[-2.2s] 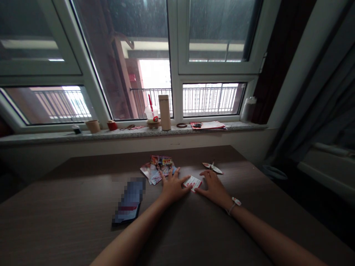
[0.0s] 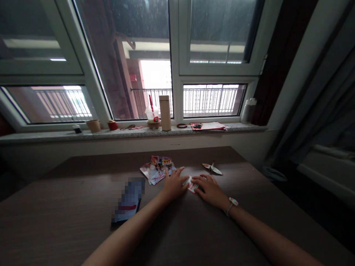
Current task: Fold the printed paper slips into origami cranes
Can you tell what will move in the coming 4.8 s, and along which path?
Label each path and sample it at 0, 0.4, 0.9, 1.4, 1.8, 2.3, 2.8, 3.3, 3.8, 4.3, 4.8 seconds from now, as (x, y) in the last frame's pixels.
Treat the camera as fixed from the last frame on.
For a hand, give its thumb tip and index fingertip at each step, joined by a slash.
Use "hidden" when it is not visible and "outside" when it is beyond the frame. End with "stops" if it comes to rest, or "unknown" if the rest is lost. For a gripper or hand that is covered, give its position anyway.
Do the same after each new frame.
left hand: (188, 184)/(190, 177) (189, 184)/(190, 177) (188, 188)/(187, 183) (184, 192)/(184, 188) (183, 188)/(184, 186) (188, 183)/(189, 179) (187, 183)/(189, 179) (187, 183)/(189, 178) (187, 183)/(189, 178) (187, 184)/(186, 183) (186, 185)/(186, 181)
right hand: (196, 189)/(191, 182) (196, 189)/(191, 181) (196, 189)/(190, 181) (196, 189)/(191, 181) (196, 189)/(191, 182) (196, 189)/(191, 179) (196, 189)/(191, 176) (198, 190)/(194, 180) (198, 189)/(202, 187) (198, 186)/(202, 186) (198, 188)/(198, 183)

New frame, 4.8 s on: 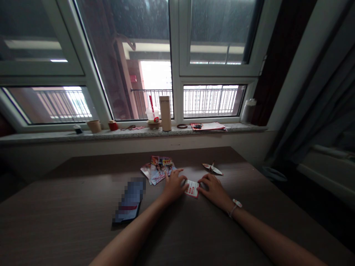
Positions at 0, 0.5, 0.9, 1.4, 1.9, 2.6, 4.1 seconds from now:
folded white printed paper slip: (192, 188) (193, 187) (201, 175) (194, 181) (193, 182) stops
left hand: (186, 185)/(187, 181) (185, 180)/(184, 181) (184, 177)/(184, 173) (186, 180)/(187, 179) (188, 185)/(189, 178) stops
right hand: (198, 188)/(198, 183) (198, 187)/(198, 183) (205, 176)/(206, 179) (198, 187)/(197, 186) (198, 188)/(194, 184) (197, 187)/(192, 180) (195, 189)/(190, 181)

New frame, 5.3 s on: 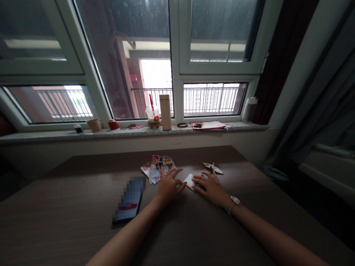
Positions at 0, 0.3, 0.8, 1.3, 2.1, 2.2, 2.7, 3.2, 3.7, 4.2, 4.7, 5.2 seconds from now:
left hand: (185, 182)/(183, 185) (186, 183)/(187, 178) (187, 184)/(189, 177) (186, 186)/(186, 186) (185, 186)/(184, 189) (185, 185)/(184, 187) (187, 184)/(189, 178) (187, 184)/(189, 177) (187, 184)/(189, 177) (186, 184)/(188, 177) (190, 188)/(188, 182) (192, 191)/(190, 181)
right hand: (195, 188)/(191, 179) (194, 188)/(190, 180) (194, 188)/(190, 180) (194, 187)/(190, 180) (194, 187)/(190, 180) (195, 187)/(191, 180) (194, 188)/(191, 181) (195, 188)/(192, 181) (200, 186)/(197, 183) (203, 182)/(198, 178) (204, 184)/(197, 182) (205, 183)/(198, 183)

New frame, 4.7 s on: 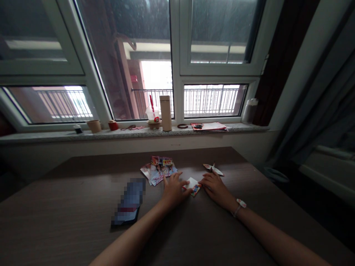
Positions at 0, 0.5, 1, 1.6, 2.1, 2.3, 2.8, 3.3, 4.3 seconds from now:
left hand: (190, 190)/(189, 184) (193, 193)/(190, 183) (194, 194)/(191, 184) (194, 195)/(192, 184) (194, 195)/(193, 184) (194, 196)/(192, 184) (194, 196)/(192, 184) (194, 197)/(192, 184) (195, 190)/(192, 182)
right hand: (205, 186)/(198, 184) (206, 185)/(199, 185) (202, 183)/(199, 183) (199, 182)/(199, 183) (199, 181)/(199, 183) (198, 181)/(198, 183) stops

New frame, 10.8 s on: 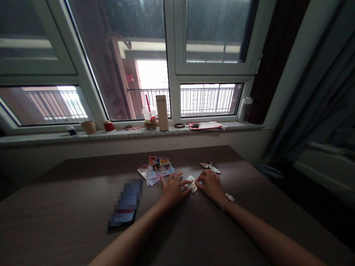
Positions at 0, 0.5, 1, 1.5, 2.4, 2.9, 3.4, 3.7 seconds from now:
right hand: (196, 181)/(197, 182) (195, 184)/(197, 183) (193, 188)/(196, 183) (193, 191)/(197, 183) (194, 188)/(197, 182) (194, 192)/(197, 183) (195, 185)/(197, 182) (194, 189)/(197, 182)

